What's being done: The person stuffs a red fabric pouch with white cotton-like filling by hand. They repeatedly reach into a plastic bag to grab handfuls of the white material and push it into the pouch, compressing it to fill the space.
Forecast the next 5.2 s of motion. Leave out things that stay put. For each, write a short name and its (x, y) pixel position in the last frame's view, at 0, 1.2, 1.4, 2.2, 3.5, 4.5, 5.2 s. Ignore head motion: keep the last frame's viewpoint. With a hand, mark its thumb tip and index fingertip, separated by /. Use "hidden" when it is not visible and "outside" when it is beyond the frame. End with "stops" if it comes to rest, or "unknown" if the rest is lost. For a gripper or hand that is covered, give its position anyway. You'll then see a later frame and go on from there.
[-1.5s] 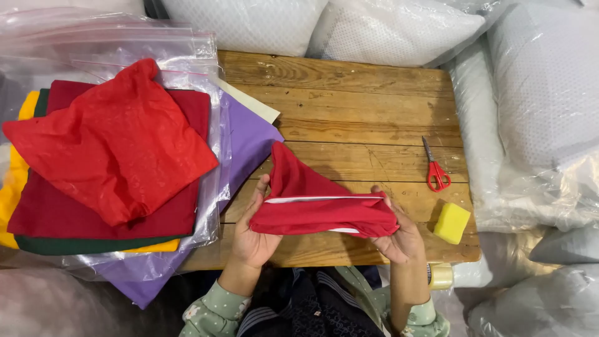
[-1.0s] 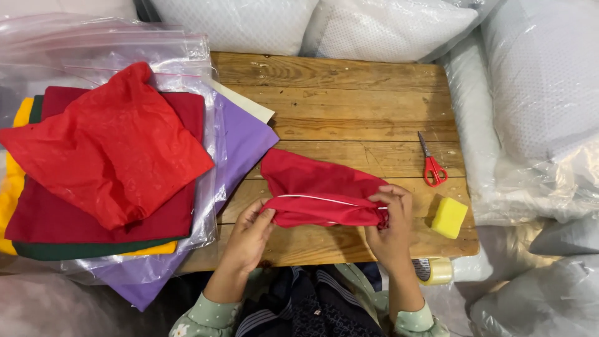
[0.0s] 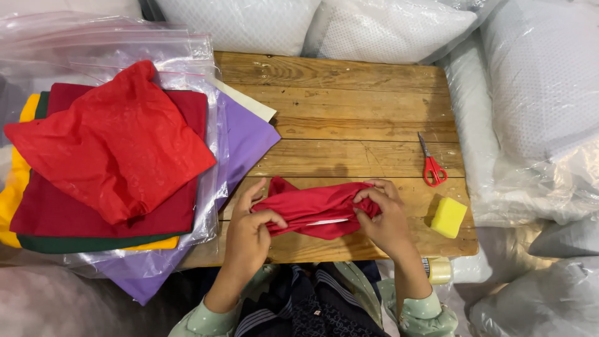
red fabric zipper pouch: (314, 208) (309, 191) (300, 189) (253, 210) (125, 332) (125, 332) (290, 196)
handful of white filling: hidden hidden hidden hidden hidden (203, 229) (274, 198)
left hand: (259, 223)/(284, 224) (291, 206)/(293, 195) (289, 205)/(274, 198) (244, 218)/(239, 201) outside (176, 275)/(50, 261) (259, 218)/(270, 187)
right hand: (357, 210)/(358, 201) (331, 236)/(323, 178) (318, 220)/(332, 208) (255, 211)/(246, 196) outside (273, 222)/(256, 205) (310, 196)/(297, 180)

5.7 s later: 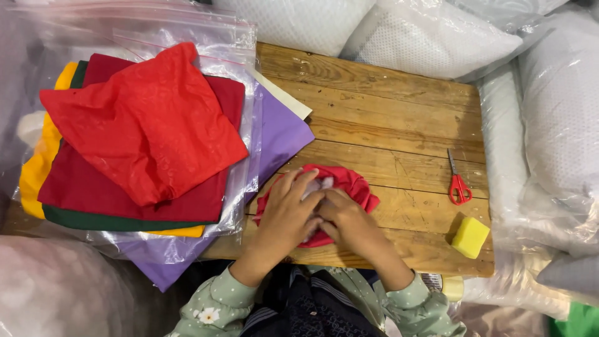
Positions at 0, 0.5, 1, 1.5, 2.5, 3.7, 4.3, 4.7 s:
red fabric zipper pouch: (320, 200) (335, 196) (339, 198) (335, 199) (313, 250) (313, 250) (338, 218) (340, 192)
handful of white filling: (316, 198) (319, 197) (326, 193) (328, 196) outside hidden hidden hidden
handful of white filling: hidden hidden hidden hidden outside (287, 212) (338, 187) (328, 201)
left hand: (317, 221)/(321, 196) (305, 190)/(301, 190) (317, 214)/(317, 201) (309, 194)/(313, 194) outside (285, 281)/(232, 164) (327, 205)/(330, 174) (322, 215)/(333, 170)
right hand: (319, 221)/(318, 219) (348, 209)/(343, 195) (351, 206)/(347, 203) (347, 208)/(344, 205) (16, 320)/outside (314, 240)/(300, 204) (361, 211)/(351, 179) (329, 211)/(327, 185)

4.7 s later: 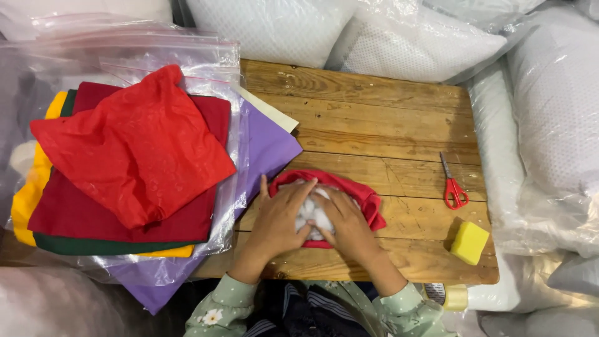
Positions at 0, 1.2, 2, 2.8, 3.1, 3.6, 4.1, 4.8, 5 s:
red fabric zipper pouch: (326, 201) (320, 200) (322, 202) (323, 206) (321, 208) (317, 212) (316, 217) (319, 202) (319, 207)
handful of white filling: (314, 212) (310, 199) (322, 201) (320, 207) (307, 205) (321, 211) (319, 216) (334, 203) (336, 208)
left hand: (309, 226)/(316, 180) (289, 207)/(290, 189) (270, 210)/(255, 190) (278, 210)/(278, 183) (275, 223)/(286, 182) (274, 204)/(249, 169) (282, 217)/(272, 220) (268, 205)/(255, 181) (274, 211)/(281, 216)
right hand: (315, 221)/(311, 195) (328, 209)/(323, 198) (366, 188)/(375, 176) (368, 221)/(358, 204) (306, 220)/(300, 214) (370, 198)/(368, 190) (364, 209)/(364, 216) (376, 198)/(398, 182) (382, 206)/(375, 205)

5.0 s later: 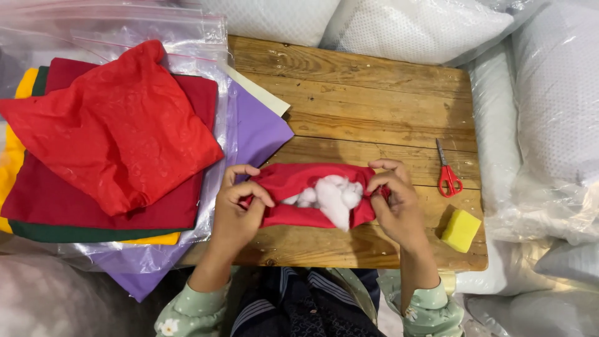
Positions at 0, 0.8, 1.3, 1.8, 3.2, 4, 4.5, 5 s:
red fabric zipper pouch: (311, 195) (317, 194) (321, 193) (315, 182) (325, 192) (253, 273) stops
handful of white filling: (328, 197) (328, 201) (312, 190) (308, 185) (325, 187) hidden hidden hidden
left hand: (263, 198)/(270, 205) (305, 195)/(301, 174) (281, 199)/(285, 167) (277, 192)/(287, 162) (293, 196)/(289, 160) outside outside outside
right hand: (375, 195)/(369, 193) (358, 200)/(347, 200) (330, 216)/(322, 187) (336, 192)/(328, 186) (372, 221)/(350, 213) outside (37, 324)/outside outside

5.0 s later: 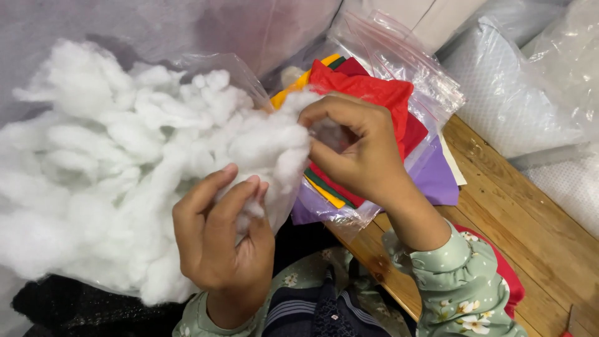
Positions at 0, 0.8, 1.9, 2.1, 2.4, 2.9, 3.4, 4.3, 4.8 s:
red fabric zipper pouch: (501, 271) (501, 271) (471, 260) (492, 252) (475, 253) (488, 256) (506, 240) (490, 228) (492, 230)
handful of white filling: (267, 150) (532, 262) (451, 254) (474, 251) (452, 253) (474, 261) (501, 246) (477, 234) (471, 231)
left hand: (256, 185)/(250, 178) (542, 274)/(577, 264) (440, 244)/(457, 235) (455, 282)/(480, 225) (403, 254)/(420, 221) (453, 267)/(472, 253) (472, 233)/(488, 228) (460, 235)/(490, 229) (454, 221)/(466, 220)
right hand: (301, 134)/(300, 132) (537, 283)/(563, 280) (468, 269)/(462, 267) (496, 266)/(491, 260) (459, 276)/(470, 263) (471, 262)/(466, 259) (530, 254)/(529, 248) (481, 240)/(482, 241) (486, 239)/(501, 233)

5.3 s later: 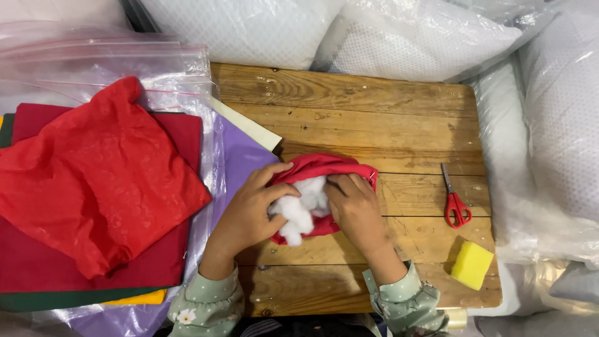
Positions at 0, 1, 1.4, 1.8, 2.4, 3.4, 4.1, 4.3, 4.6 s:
red fabric zipper pouch: (318, 195) (306, 181) (312, 192) (319, 196) (323, 199) (318, 193) (315, 219) (320, 215) (319, 236)
handful of white filling: (301, 206) (318, 173) (319, 189) (315, 197) (306, 213) (318, 203) (319, 219) (323, 220) (326, 234)
left hand: (283, 217)/(297, 195) (310, 202)/(327, 192) (324, 230)/(321, 220) (296, 220)/(278, 177) (266, 215)/(278, 215) (314, 229)/(304, 212) (303, 238)/(308, 227) (286, 226)/(292, 231) (309, 252)/(311, 251)
right hand: (332, 191)/(327, 190) (344, 208)/(335, 198) (341, 230)/(341, 217) (328, 213)/(322, 194) (320, 219)/(326, 218) (336, 214)/(329, 206) (319, 264)/(323, 242) (318, 248)/(353, 235) (349, 261)/(337, 253)

